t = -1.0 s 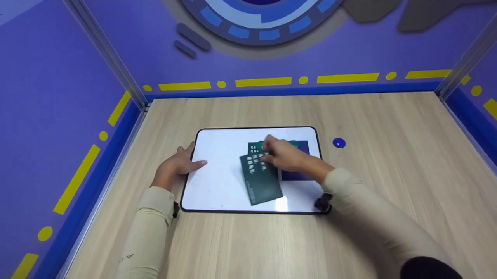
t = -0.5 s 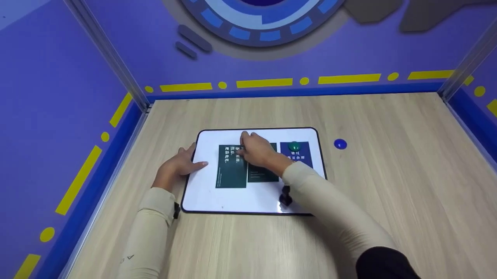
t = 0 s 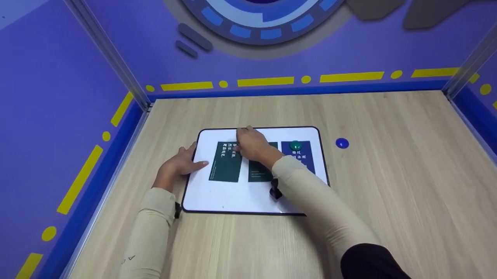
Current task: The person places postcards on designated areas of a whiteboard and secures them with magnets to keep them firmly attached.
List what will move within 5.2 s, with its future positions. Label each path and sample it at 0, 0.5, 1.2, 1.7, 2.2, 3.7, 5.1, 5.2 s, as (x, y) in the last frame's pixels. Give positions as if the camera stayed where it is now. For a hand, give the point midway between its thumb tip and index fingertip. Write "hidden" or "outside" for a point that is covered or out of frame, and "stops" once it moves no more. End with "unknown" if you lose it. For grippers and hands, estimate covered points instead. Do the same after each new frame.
right hand: (238, 147) (238, 145) (239, 144) (244, 143) (310, 137) (345, 148) stops

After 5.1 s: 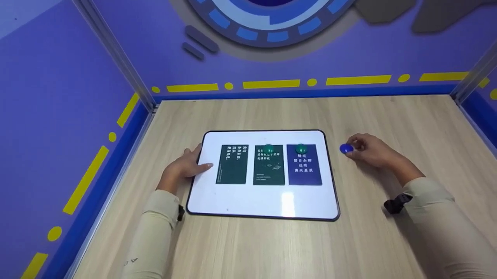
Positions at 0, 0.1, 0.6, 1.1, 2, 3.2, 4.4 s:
round blue magnet: (346, 149) (346, 148) (348, 149) (346, 149) (288, 149) (235, 150) (234, 150)
right hand: (349, 152) (349, 152) (350, 153) (350, 152) (290, 152) (238, 152) (236, 151)

